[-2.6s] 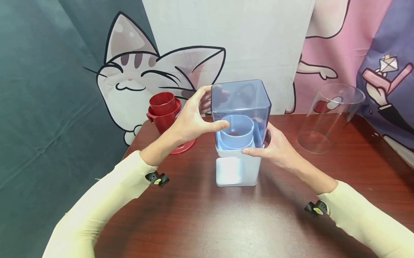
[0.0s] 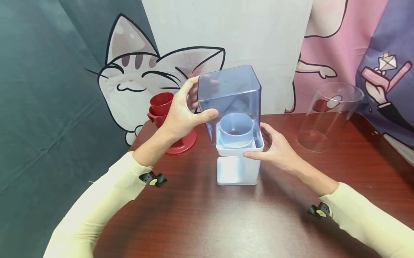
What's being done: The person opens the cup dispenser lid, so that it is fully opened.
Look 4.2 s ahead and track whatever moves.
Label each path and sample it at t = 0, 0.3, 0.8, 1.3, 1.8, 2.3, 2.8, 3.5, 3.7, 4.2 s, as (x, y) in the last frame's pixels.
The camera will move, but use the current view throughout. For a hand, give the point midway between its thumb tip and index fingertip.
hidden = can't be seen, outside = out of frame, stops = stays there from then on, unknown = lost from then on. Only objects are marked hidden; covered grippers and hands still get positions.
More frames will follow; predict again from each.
translucent blue square lid: (230, 103) (226, 101) (220, 102) (211, 101) (208, 106) (208, 114) (208, 119) (212, 125) (212, 127) (214, 130)
white cup dispenser base: (239, 150) (242, 150) (249, 148) (257, 145) (266, 139) (272, 133) (275, 130) (273, 125) (273, 124) (272, 121)
left hand: (213, 92) (209, 92) (202, 91) (194, 91) (191, 99) (194, 108) (195, 113) (201, 119) (202, 120) (205, 123)
right hand: (248, 139) (251, 137) (258, 136) (267, 133) (279, 127) (285, 122) (287, 119) (286, 112) (285, 111) (282, 108)

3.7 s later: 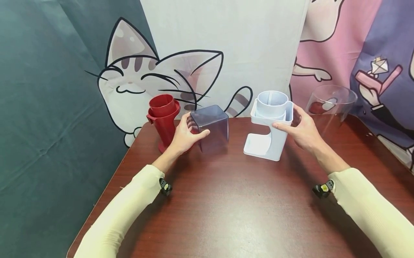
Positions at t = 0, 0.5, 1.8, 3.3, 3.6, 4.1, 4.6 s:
white cup dispenser base: (270, 125) (269, 123) (269, 118) stops
left hand: (200, 122) (203, 125) (200, 121) (168, 133) (157, 129) (161, 128) (164, 129)
right hand: (281, 113) (278, 110) (278, 105) (331, 111) (344, 113) (331, 117) (325, 122)

